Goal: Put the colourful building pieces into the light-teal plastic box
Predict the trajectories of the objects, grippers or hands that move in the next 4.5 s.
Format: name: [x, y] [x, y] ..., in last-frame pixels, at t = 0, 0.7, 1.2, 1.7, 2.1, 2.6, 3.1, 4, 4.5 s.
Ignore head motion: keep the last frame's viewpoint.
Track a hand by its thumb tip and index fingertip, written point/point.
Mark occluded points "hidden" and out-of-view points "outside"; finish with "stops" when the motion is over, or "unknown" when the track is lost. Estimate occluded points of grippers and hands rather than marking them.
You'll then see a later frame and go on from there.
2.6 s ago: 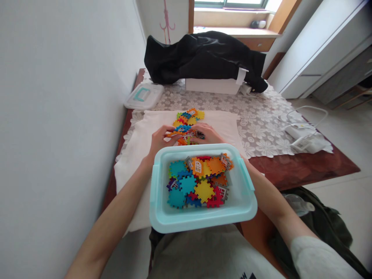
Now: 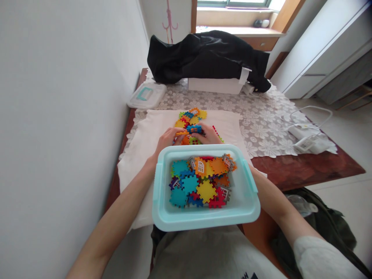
bunch of orange and blue building pieces: [192, 130] [192, 130] [199, 121] [214, 160] [197, 189] stops
left hand: [185, 136]/[184, 135] [187, 135]/[182, 130] [189, 141]/[186, 133] [189, 142]/[191, 137] [189, 151]/[192, 134] [190, 152]/[192, 132] [187, 145]/[188, 130] [188, 144]/[190, 138] [187, 140]/[187, 140]
right hand: [190, 135]/[190, 132] [190, 136]/[184, 128] [198, 123]/[195, 120] [224, 159]/[204, 146] [204, 124]/[199, 125] [200, 132]/[197, 122] [199, 130]/[197, 126] [201, 130]/[205, 133] [201, 130]/[207, 133]

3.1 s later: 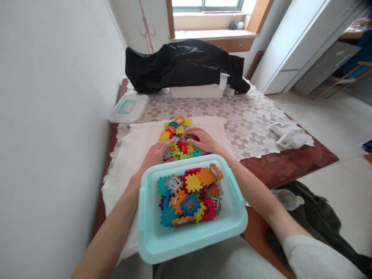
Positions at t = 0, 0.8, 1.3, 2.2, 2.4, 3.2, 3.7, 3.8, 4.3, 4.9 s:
lime green and grey window pieces: [171, 153] [174, 155] [168, 153] [147, 142] [124, 144] [171, 182] stops
red and grey window pieces: hidden hidden [197, 135] [197, 136] [197, 136] [199, 133] [202, 129] [202, 130] [199, 134] [198, 136]
left hand: [175, 157]/[175, 141] [176, 157]/[178, 150] [174, 154]/[174, 152] [150, 140]/[144, 137] [126, 147]/[126, 141] [167, 149]/[167, 147] [172, 155]/[171, 147] [171, 154]/[170, 147] [171, 158]/[170, 147] [172, 159]/[173, 146]
right hand: [186, 140]/[184, 135] [188, 140]/[193, 141] [188, 140]/[195, 141] [189, 140]/[194, 141] [188, 139]/[194, 141] [190, 134]/[196, 136] [197, 131]/[199, 132] [197, 132]/[199, 130] [193, 138]/[194, 132] [196, 140]/[191, 134]

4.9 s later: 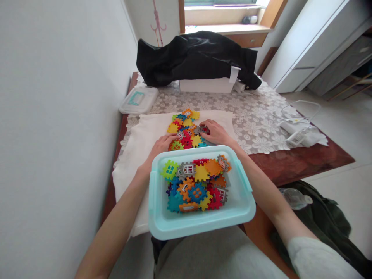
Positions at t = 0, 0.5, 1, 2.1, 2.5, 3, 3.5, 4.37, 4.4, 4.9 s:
lime green and orange building pieces: [175, 145] [174, 145] [172, 143] [168, 145] [156, 143] [146, 138] [172, 155] [198, 173] stops
red and grey window pieces: [205, 129] [204, 130] [206, 128] [206, 127] [210, 123] [207, 127] [208, 127] [213, 124] [215, 122] [220, 121]
left hand: [178, 150]/[180, 137] [179, 153]/[181, 138] [179, 146]/[180, 136] [176, 144]/[174, 144] [156, 127]/[161, 134] [141, 138]/[143, 132] [177, 157]/[173, 147] [179, 151]/[180, 138] [179, 152]/[180, 138] [176, 147]/[174, 136]
right hand: [202, 133]/[198, 127] [204, 135]/[198, 129] [204, 132]/[198, 126] [199, 130]/[202, 128] [204, 124]/[205, 123] [200, 127]/[202, 128] [200, 128]/[205, 131] [204, 120]/[212, 129] [206, 118]/[213, 129] [229, 107]/[224, 117]

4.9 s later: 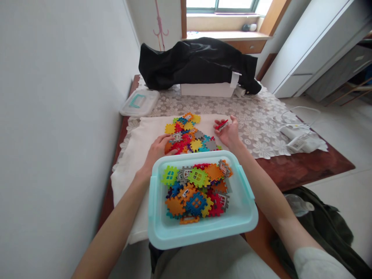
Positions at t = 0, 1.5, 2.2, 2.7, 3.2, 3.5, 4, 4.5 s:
red and grey window pieces: [221, 125] [218, 130] [214, 132] [212, 128] [208, 126] [208, 125] [221, 136] [219, 189]
orange and red building pieces: [170, 146] [161, 144] [169, 148] [167, 146] [166, 146] [166, 143] [162, 137] [157, 146]
left hand: [176, 150]/[175, 140] [166, 143]/[167, 136] [173, 150]/[174, 141] [171, 147]/[171, 137] [169, 149]/[167, 142] [169, 145]/[167, 142] [168, 137]/[159, 133] [158, 148]/[159, 140]
right hand: [230, 112]/[225, 121] [208, 134]/[215, 136] [209, 140]/[208, 129] [214, 136]/[207, 125] [210, 127]/[209, 125] [210, 124]/[212, 123] [223, 132]/[219, 126] [211, 130]/[205, 136]

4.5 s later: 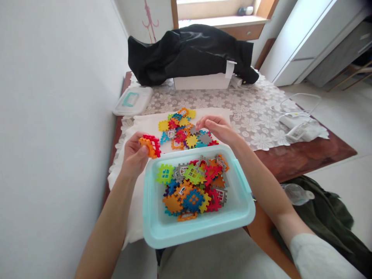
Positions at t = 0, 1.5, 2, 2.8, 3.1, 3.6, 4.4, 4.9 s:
orange and red building pieces: [150, 146] [173, 206] stops
orange piece with white window: [177, 144] hidden [171, 136] [164, 134] [158, 131] [167, 155] [174, 167] [174, 167]
grey building piece: [205, 139] [198, 130] [196, 130] [198, 130] [198, 130] [200, 128] [201, 128] [207, 125]
teal triangular piece: [164, 138] [168, 142] [163, 141] [154, 139] [158, 142] stops
left hand: [148, 148]/[150, 139] [179, 144]/[178, 134] [169, 136]/[169, 128] [165, 134]/[163, 128] [162, 131]/[152, 126] [168, 158]/[169, 148] [178, 147]/[177, 134] [175, 143]/[174, 138]
right hand: [203, 125]/[199, 131] [193, 132]/[197, 130] [194, 131]/[195, 128] [193, 134]/[195, 130] [193, 134]/[196, 129] [194, 131]/[194, 129] [196, 126]/[197, 129] [198, 122]/[202, 129]

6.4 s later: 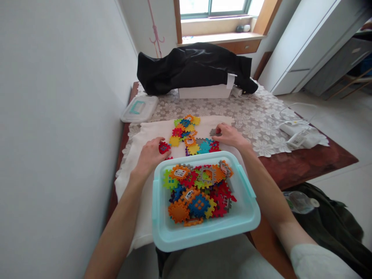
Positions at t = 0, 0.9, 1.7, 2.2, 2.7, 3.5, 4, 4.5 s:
red window piece: [164, 147] [156, 138] [173, 149] [175, 147] [176, 145] [164, 131] [177, 136] [175, 140]
grey building piece: [215, 132] [214, 128] [209, 133] [209, 134] [209, 131] [195, 140] [191, 142] [196, 141]
left hand: [169, 151]/[166, 141] [166, 140]/[159, 134] [175, 154]/[177, 138] [178, 152]/[176, 138] [179, 150]/[173, 143] [170, 134]/[162, 131] [180, 141]/[180, 133] [181, 144]/[178, 138]
right hand: [214, 137]/[217, 135] [209, 131]/[213, 129] [206, 135]/[209, 133] [204, 138]/[206, 133] [203, 134]/[207, 130] [189, 146]/[192, 139] [187, 148]/[187, 142] [193, 146]/[196, 141]

